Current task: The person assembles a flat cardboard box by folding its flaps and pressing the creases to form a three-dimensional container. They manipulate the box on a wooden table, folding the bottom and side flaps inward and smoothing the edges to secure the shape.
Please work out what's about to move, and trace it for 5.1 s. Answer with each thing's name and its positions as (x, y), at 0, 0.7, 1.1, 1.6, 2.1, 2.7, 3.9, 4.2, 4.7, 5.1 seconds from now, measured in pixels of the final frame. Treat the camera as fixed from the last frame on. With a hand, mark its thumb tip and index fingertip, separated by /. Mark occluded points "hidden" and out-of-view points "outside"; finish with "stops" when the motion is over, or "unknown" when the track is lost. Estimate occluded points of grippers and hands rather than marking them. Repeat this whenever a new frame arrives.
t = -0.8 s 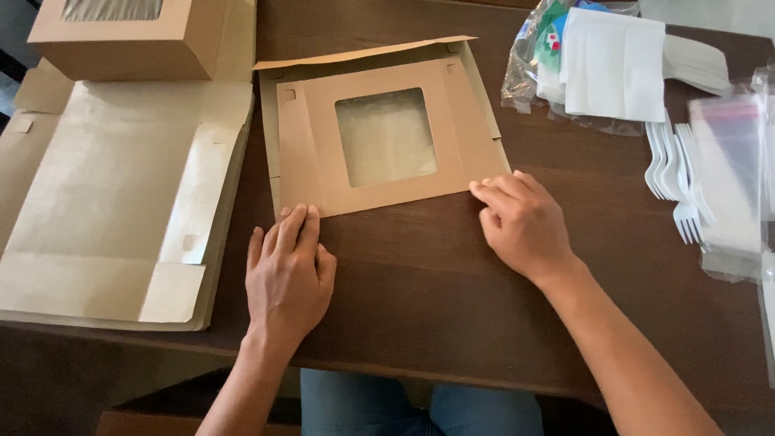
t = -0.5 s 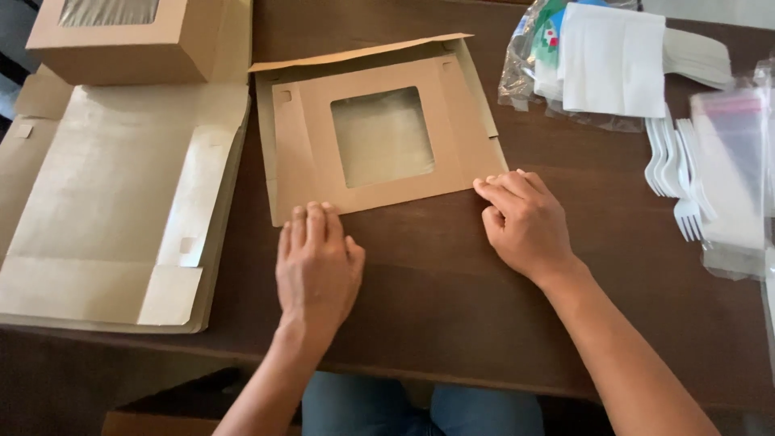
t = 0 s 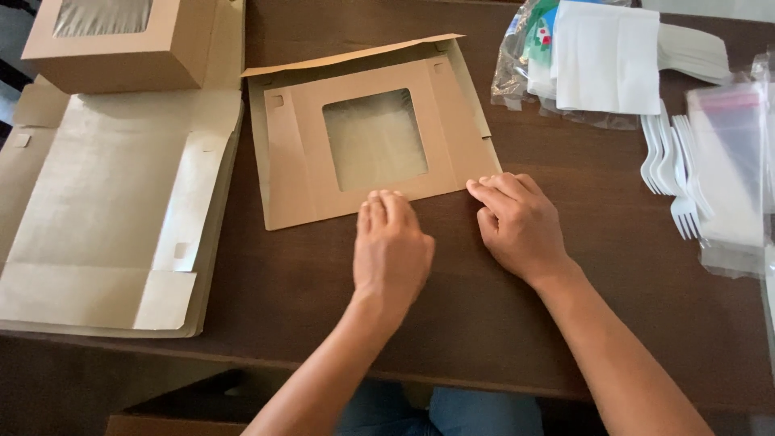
left hand: (419, 235)/(397, 199) (469, 239)/(456, 185) (396, 253)/(390, 202) (303, 252)/(300, 215) (302, 250)/(299, 217) (302, 250)/(299, 215) (335, 246)/(331, 212) (407, 238)/(400, 198) (387, 176)/(374, 147) (298, 145)/(271, 141)
right hand: (496, 205)/(472, 192) (496, 202)/(470, 187) (499, 201)/(473, 191) (486, 201)/(464, 189) (405, 222)/(387, 206) (320, 238)/(315, 225) (493, 200)/(475, 185) (494, 201)/(475, 185) (502, 199)/(481, 180) (493, 198)/(489, 167)

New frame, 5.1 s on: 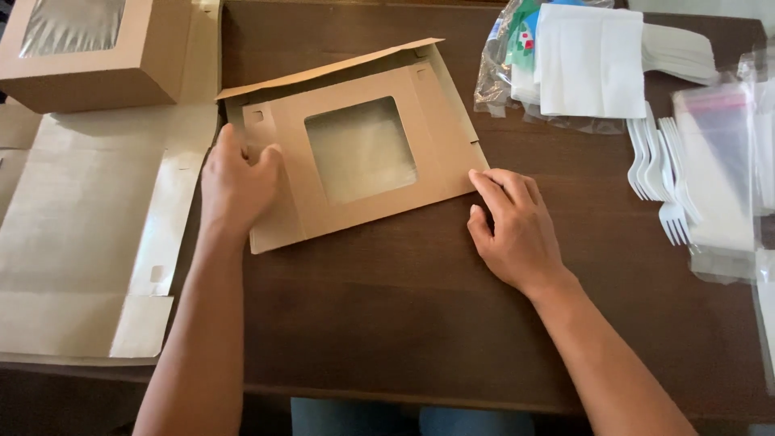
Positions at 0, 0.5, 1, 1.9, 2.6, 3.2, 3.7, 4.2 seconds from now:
flat brown cardboard box with clear window: (356, 144) (386, 167) (493, 247) (533, 219) (510, 238) (469, 248) (454, 244) (451, 248)
left hand: (277, 160)/(249, 157) (333, 236)/(331, 207) outside/(561, 363) (306, 328)/(321, 300) (339, 404)/(318, 349) (323, 322)/(295, 285) (300, 309)/(301, 289) (293, 304)/(300, 291)
right hand: (478, 209)/(473, 177) (496, 205)/(502, 166) (547, 364)/(560, 320) (696, 293)/(725, 254) (685, 301)/(703, 277) (375, 351)/(348, 338) (367, 350)/(338, 339) (327, 360)/(304, 354)

